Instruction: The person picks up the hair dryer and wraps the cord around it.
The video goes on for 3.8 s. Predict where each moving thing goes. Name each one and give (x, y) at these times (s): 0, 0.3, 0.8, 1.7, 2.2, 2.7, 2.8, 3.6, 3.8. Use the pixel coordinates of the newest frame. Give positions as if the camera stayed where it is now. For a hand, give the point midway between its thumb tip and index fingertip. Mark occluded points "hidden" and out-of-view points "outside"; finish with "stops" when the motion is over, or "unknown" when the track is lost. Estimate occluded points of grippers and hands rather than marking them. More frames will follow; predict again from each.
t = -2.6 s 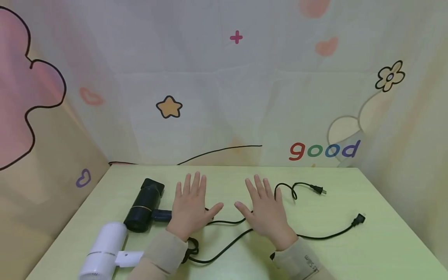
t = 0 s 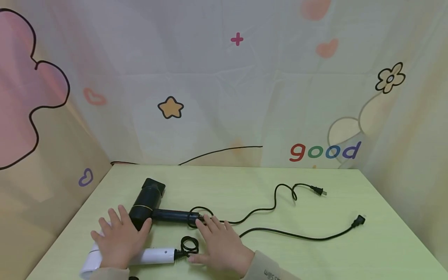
white hair dryer with black cord: (140, 257) (140, 257) (134, 256) (125, 256) (131, 248) (141, 237) (145, 233) (193, 203) (198, 201)
left hand: (144, 208) (139, 210) (129, 218) (122, 239) (127, 230) (136, 219) (140, 215) (183, 186) (189, 184)
right hand: (197, 231) (202, 239) (208, 251) (211, 253) (216, 243) (225, 221) (229, 217) (256, 189) (258, 186)

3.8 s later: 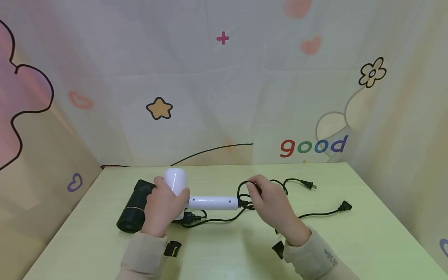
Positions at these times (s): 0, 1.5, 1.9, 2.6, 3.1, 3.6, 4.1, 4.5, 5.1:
white hair dryer with black cord: (190, 201) (179, 185) (176, 180) (184, 187) (191, 203) (194, 218) (194, 219) (192, 215) (192, 197)
left hand: (180, 184) (168, 173) (166, 167) (179, 168) (193, 180) (198, 192) (196, 193) (191, 189) (185, 176)
right hand: (248, 183) (251, 260) (249, 245) (243, 220) (249, 205) (252, 186) (257, 177) (260, 172) (258, 177)

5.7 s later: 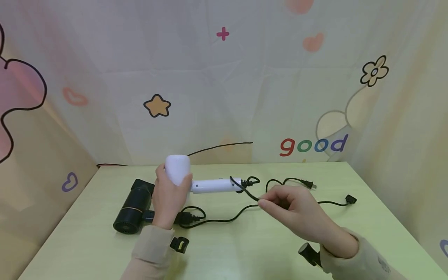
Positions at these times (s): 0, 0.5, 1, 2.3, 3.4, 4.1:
white hair dryer with black cord: (193, 185) (190, 181) (185, 178) (186, 183) (191, 195) (199, 208)
left hand: (183, 168) (179, 165) (173, 163) (178, 166) (190, 174) (200, 182)
right hand: (260, 200) (263, 223) (261, 231) (250, 214) (253, 197) (254, 191)

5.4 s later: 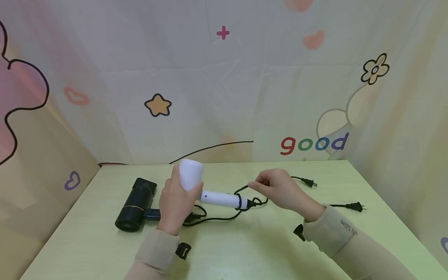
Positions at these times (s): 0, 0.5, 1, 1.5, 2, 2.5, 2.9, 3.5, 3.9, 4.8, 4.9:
white hair dryer with black cord: (202, 194) (201, 183) (200, 181) (194, 176) (191, 176) (195, 179) (198, 182) (199, 185) (201, 188) (206, 201) (206, 201)
left hand: (196, 172) (192, 162) (190, 162) (184, 159) (182, 159) (188, 162) (190, 163) (193, 164) (196, 165) (206, 174) (206, 174)
right hand: (252, 186) (251, 197) (249, 201) (248, 204) (249, 216) (245, 205) (246, 200) (257, 198) (261, 192) (259, 184) (259, 184)

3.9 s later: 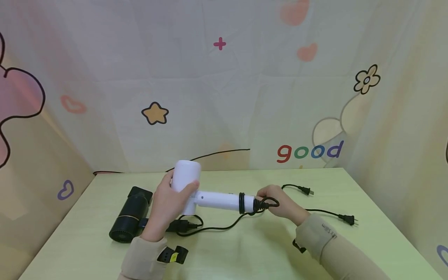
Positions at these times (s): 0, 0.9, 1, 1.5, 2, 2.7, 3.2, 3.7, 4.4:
white hair dryer with black cord: (198, 196) (202, 209) (202, 209) (202, 208) (201, 203) (198, 196) (196, 193) (194, 192) (187, 186)
left hand: (193, 173) (202, 181) (202, 181) (201, 182) (196, 178) (190, 174) (186, 174) (184, 174) (177, 169)
right hand: (258, 199) (256, 192) (256, 191) (253, 188) (250, 194) (249, 203) (250, 211) (247, 217) (242, 213)

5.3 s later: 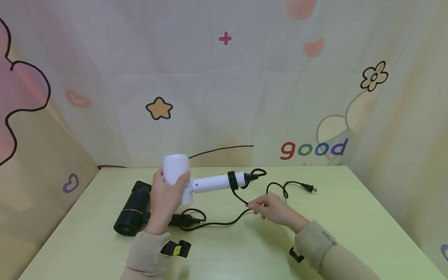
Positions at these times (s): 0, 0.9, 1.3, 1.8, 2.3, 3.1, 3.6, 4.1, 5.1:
white hair dryer with black cord: (190, 184) (197, 191) (201, 201) (206, 209) (206, 209) (203, 200) (201, 196) (200, 191) (190, 183)
left hand: (183, 168) (192, 171) (200, 176) (205, 180) (204, 180) (197, 176) (194, 173) (190, 170) (180, 165)
right hand: (248, 202) (255, 185) (253, 182) (252, 179) (252, 177) (249, 184) (247, 190) (246, 200) (243, 215)

